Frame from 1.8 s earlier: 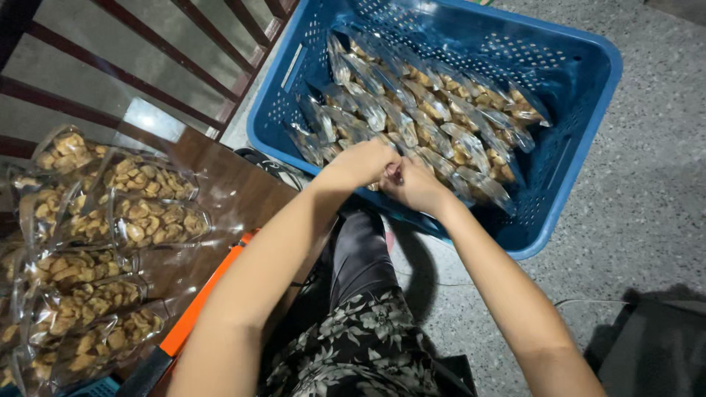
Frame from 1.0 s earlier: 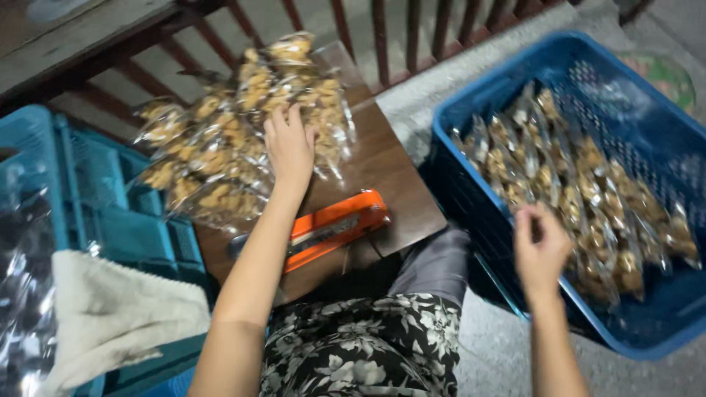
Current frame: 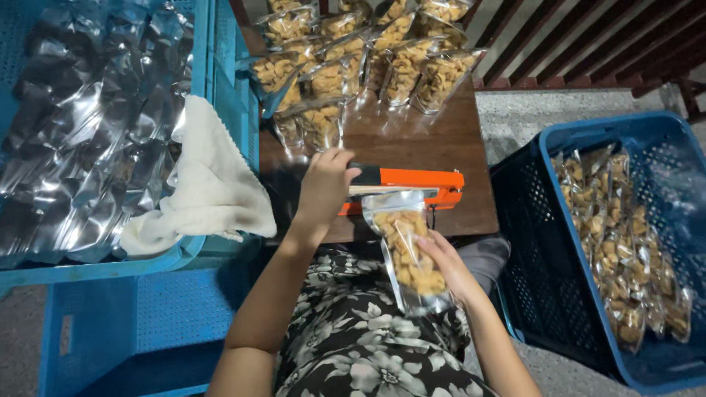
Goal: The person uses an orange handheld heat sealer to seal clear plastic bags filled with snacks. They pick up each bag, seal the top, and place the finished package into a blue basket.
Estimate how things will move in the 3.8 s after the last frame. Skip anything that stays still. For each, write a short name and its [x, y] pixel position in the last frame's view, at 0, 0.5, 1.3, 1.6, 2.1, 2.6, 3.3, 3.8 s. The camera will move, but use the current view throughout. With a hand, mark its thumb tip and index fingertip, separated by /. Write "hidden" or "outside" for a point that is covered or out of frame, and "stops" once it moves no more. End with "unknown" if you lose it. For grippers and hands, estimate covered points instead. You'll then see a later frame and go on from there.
clear snack bag: [408, 251] [387, 240] [384, 240] [384, 240] [385, 241] [385, 241] [422, 259] [619, 305]
left hand: [359, 169]/[354, 152] [345, 177]/[339, 168] [339, 179]/[333, 169] [339, 181]/[334, 170] [340, 181]/[334, 170] [341, 181]/[333, 171] [372, 183]/[364, 162] [617, 269]/[651, 267]
right hand: [422, 240]/[413, 233] [398, 226]/[391, 220] [393, 226]/[389, 221] [393, 227]/[389, 222] [393, 227]/[388, 226] [394, 227]/[388, 224] [440, 253]/[427, 244] [686, 362]/outside

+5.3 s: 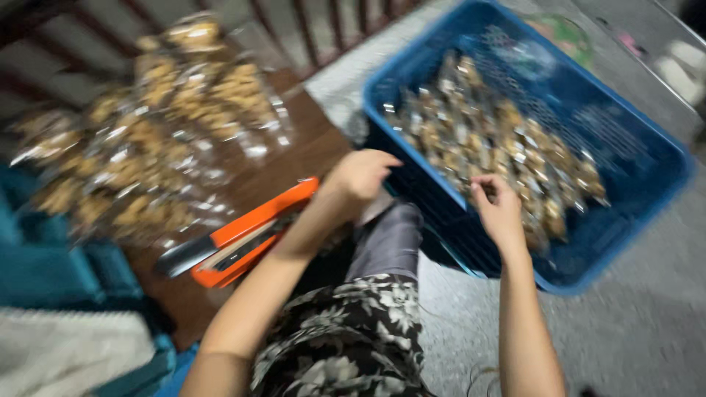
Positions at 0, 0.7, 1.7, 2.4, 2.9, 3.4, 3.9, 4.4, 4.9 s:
orange heat sealer: [248, 234] [248, 234] [261, 236] [273, 228] [272, 228] [273, 229] [275, 227] [253, 237] [253, 248]
clear snack bag: [149, 215] [143, 241] [296, 274] [291, 274] [286, 277] [286, 278] [288, 276] [304, 276] [374, 277]
left hand: [388, 170]/[397, 161] [78, 252]/[75, 232] [203, 252]/[194, 245] [218, 249]/[206, 246] [214, 250]/[201, 252] [215, 251]/[206, 252] [210, 251]/[208, 252] [190, 246]/[171, 233] [335, 228]/[338, 218]
right hand: [473, 186]/[470, 181] [214, 255]/[198, 224] [282, 272]/[282, 272] [276, 271]/[277, 272] [273, 274]/[273, 273] [273, 275]/[273, 274] [276, 272]/[276, 275] [301, 271]/[289, 279] [390, 299]/[393, 254]

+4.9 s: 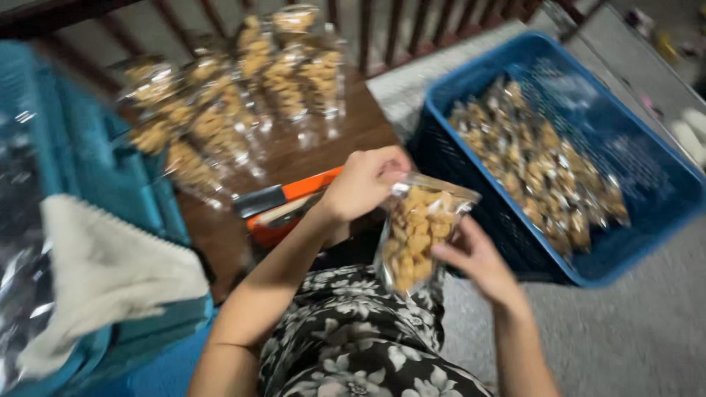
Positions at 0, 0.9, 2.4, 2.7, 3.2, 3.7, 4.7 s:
orange heat sealer: [298, 204] [298, 204] [298, 204] [298, 204] [298, 204] [298, 204] [313, 206]
clear snack bag: [421, 232] [583, 230] [562, 228] hidden hidden hidden hidden
clear snack bag: [194, 171] [194, 171] [194, 171] [194, 171] [194, 171] [181, 180] [335, 250]
left hand: [402, 176]/[404, 169] [585, 212]/[606, 204] [496, 149]/[492, 151] [454, 143]/[455, 141] [247, 165]/[250, 155] [161, 178]/[149, 172] [259, 210]/[254, 201]
right hand: [438, 247]/[442, 211] [599, 254]/[608, 231] [599, 201]/[594, 195] [612, 205]/[608, 200] [366, 153]/[362, 145] [275, 201]/[269, 195] [329, 246]/[324, 232]

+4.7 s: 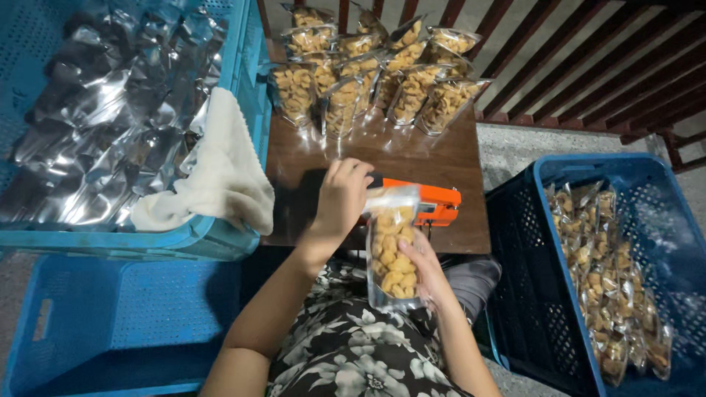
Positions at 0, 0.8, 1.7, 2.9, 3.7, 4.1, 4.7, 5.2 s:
orange heat sealer: [399, 201] [400, 202] [400, 203] [400, 202] [403, 201] [429, 195] stops
clear snack bag: [394, 248] [394, 246] [395, 248] [394, 246] [402, 249] [469, 264] [610, 213] [589, 200]
left hand: [369, 178]/[371, 168] [349, 187]/[355, 184] [351, 185]/[355, 184] [350, 182]/[353, 184] [353, 192]/[358, 185] [456, 280]/[458, 254] [579, 206]/[578, 207] [554, 207]/[545, 202]
right hand: [402, 243]/[398, 228] [402, 231]/[392, 227] [402, 232]/[395, 227] [402, 231]/[395, 228] [412, 238]/[399, 232] [486, 264]/[470, 250] [618, 216]/[599, 206] [558, 206]/[584, 210]

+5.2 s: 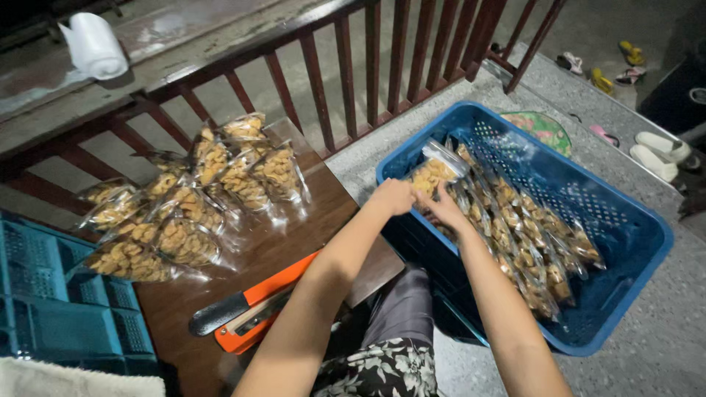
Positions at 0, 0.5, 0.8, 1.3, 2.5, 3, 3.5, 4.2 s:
orange heat sealer: [263, 300] [263, 300] [263, 300] [263, 300] [275, 311] [288, 302] stops
clear snack bag: [245, 184] [245, 184] [249, 187] [231, 211] [319, 328] [325, 328] [323, 330] [317, 337]
left hand: [413, 200]/[406, 199] [320, 187]/[323, 167] [235, 179]/[218, 163] [172, 208]/[173, 200] [230, 336]/[223, 322] [240, 331]/[233, 318] [236, 338]/[232, 323] [237, 342]/[229, 324]
right hand: [417, 195]/[444, 178] [400, 211]/[407, 210] [334, 239]/[331, 233] [281, 263]/[281, 224] [303, 346]/[313, 307] [306, 340]/[318, 301] [305, 342]/[316, 303] [304, 346]/[316, 306]

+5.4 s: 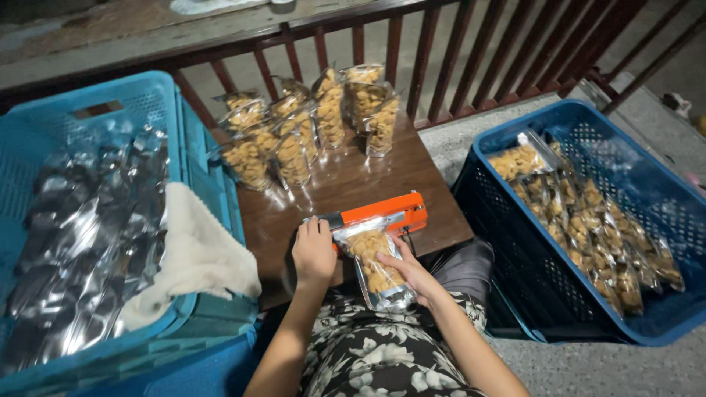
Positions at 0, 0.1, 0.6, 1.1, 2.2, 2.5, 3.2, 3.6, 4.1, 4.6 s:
orange heat sealer: [370, 221] [370, 220] [360, 214] [360, 214] [360, 214] [360, 214] [360, 214] [356, 217] stops
clear snack bag: [377, 265] [382, 267] [493, 220] [525, 165] [533, 180] stops
clear snack bag: [382, 126] [382, 126] [382, 126] [382, 126] [382, 126] [376, 125] [362, 221] [368, 264] stops
left hand: [329, 243]/[324, 222] [337, 233]/[329, 212] [508, 289]/[512, 248] [507, 178]/[522, 179] [392, 110]/[393, 90] [370, 113]/[371, 112] [321, 162]/[321, 148] [311, 216]/[313, 206] [310, 231]/[310, 218] [315, 231]/[311, 221]
right hand: [381, 257]/[387, 237] [387, 261]/[390, 240] [507, 227]/[505, 203] [522, 165]/[520, 172] [421, 142]/[436, 113] [391, 144]/[407, 111] [378, 226]/[383, 195] [372, 252]/[369, 245] stops

